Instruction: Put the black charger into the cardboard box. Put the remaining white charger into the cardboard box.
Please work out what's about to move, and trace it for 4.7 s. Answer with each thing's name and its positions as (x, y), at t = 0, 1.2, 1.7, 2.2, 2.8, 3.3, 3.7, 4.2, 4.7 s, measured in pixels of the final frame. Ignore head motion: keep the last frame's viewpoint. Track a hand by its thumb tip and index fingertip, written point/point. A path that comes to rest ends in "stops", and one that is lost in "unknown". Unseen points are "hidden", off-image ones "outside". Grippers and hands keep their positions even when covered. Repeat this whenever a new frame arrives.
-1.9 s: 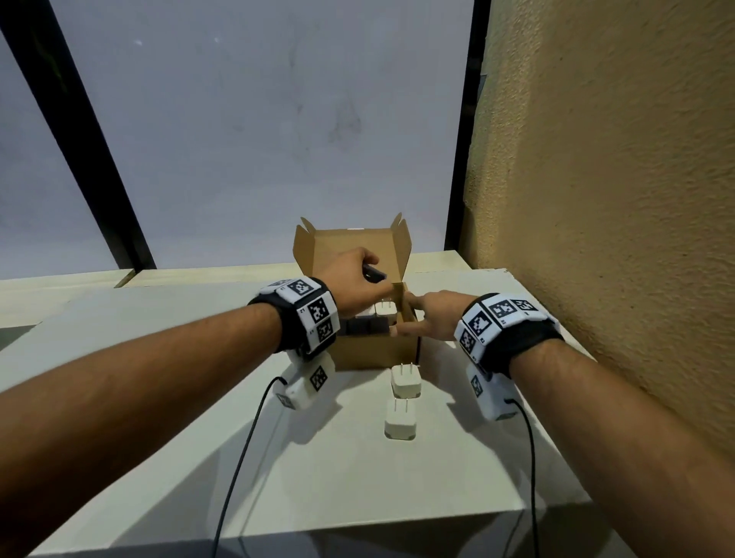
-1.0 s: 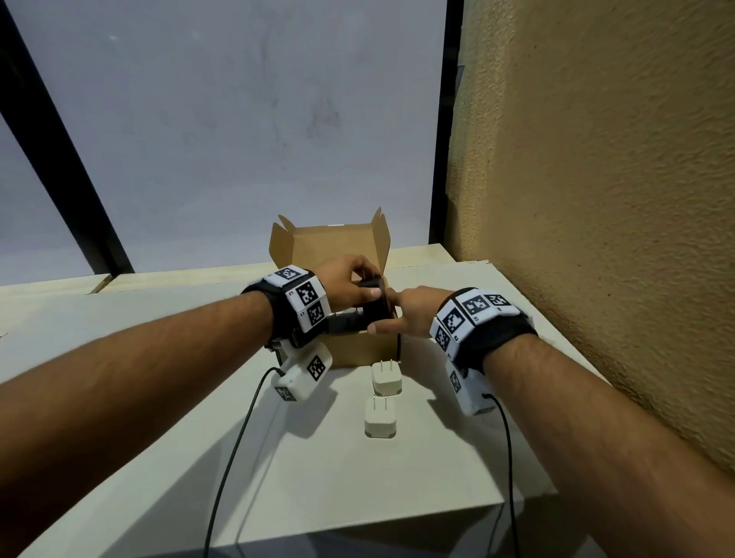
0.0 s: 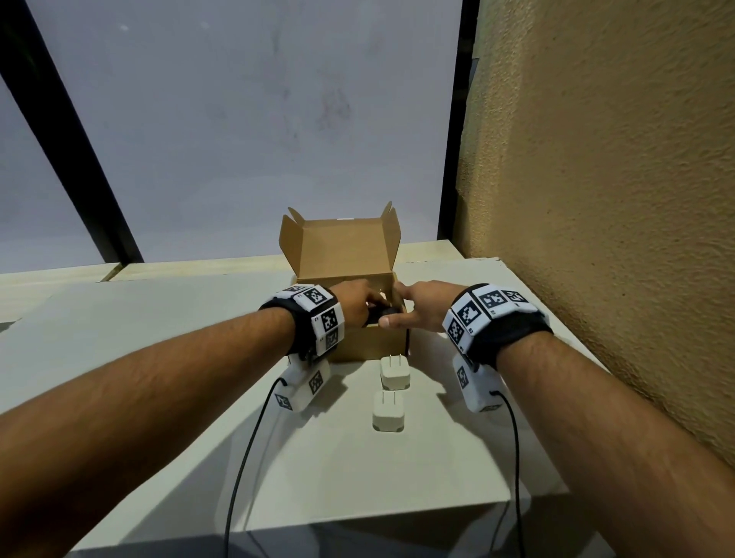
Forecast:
black charger: (379, 312) (393, 308) (389, 302) (387, 295) (391, 297) (386, 301) (387, 311) stops
left hand: (375, 313)/(387, 304) (386, 311)/(385, 311) (393, 314)/(388, 278) (405, 277)/(391, 272) (405, 291)/(390, 281) (400, 298)/(392, 285) (395, 310)/(382, 316) (375, 303)/(385, 307) (402, 384)/(413, 369)
right hand: (380, 322)/(400, 306) (382, 322)/(398, 301) (380, 322)/(394, 294) (381, 322)/(393, 300) (381, 323)/(392, 299) (379, 328)/(397, 307) (380, 327)/(397, 306) (369, 317)/(391, 279) (381, 318)/(397, 272)

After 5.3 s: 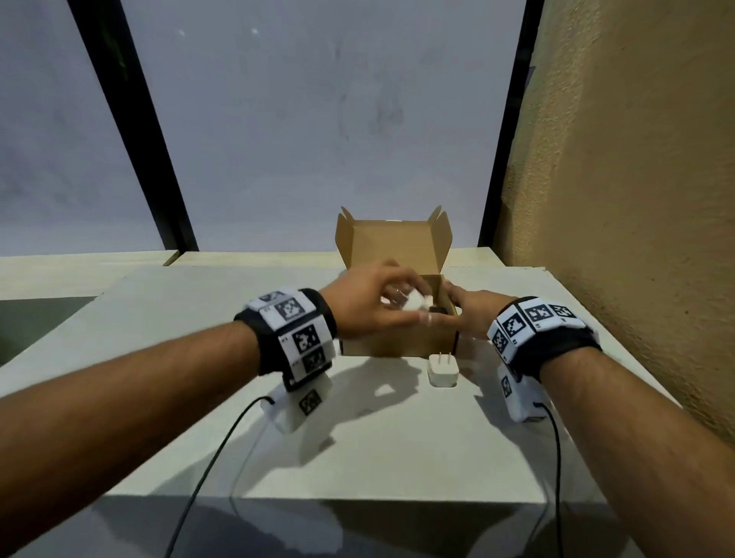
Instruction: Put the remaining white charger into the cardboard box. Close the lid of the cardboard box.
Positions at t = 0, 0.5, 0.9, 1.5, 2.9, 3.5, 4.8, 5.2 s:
white charger: (415, 301) (365, 290) (363, 294) (366, 295) hidden hidden (356, 297) (356, 297)
white charger: (442, 370) (442, 370) (442, 370) (442, 370) (388, 285) (383, 290) (378, 296) (378, 296)
left hand: (429, 318)/(431, 296) (375, 300)/(379, 279) (363, 298)/(375, 285) (365, 289)/(378, 280) (394, 310)/(400, 278) (399, 314)/(390, 282) (335, 260)/(330, 224) (314, 296)/(344, 281)
right hand: (421, 316)/(439, 290) (422, 315)/(442, 285) (421, 314)/(442, 282) (423, 315)/(445, 285) (424, 315)/(447, 280) (422, 314)/(445, 281) (446, 271)/(462, 229) (479, 297)/(455, 290)

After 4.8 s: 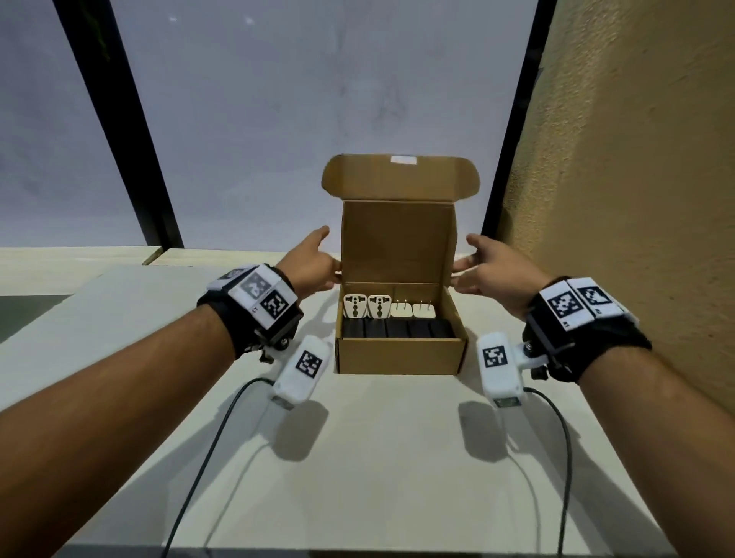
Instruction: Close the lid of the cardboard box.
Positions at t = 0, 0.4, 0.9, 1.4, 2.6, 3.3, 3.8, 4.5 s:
left hand: (333, 267)/(328, 227) (309, 306)/(342, 290) (295, 315)/(343, 313) (314, 335)/(351, 336) (354, 371)/(333, 345) (350, 379)/(344, 315) (346, 384)/(350, 330) (345, 371)/(348, 327)
right hand: (454, 282)/(470, 236) (489, 311)/(464, 303) (490, 305)/(447, 313) (446, 331)/(452, 327) (454, 362)/(458, 334) (465, 378)/(459, 328) (459, 379)/(439, 313) (447, 372)/(430, 303)

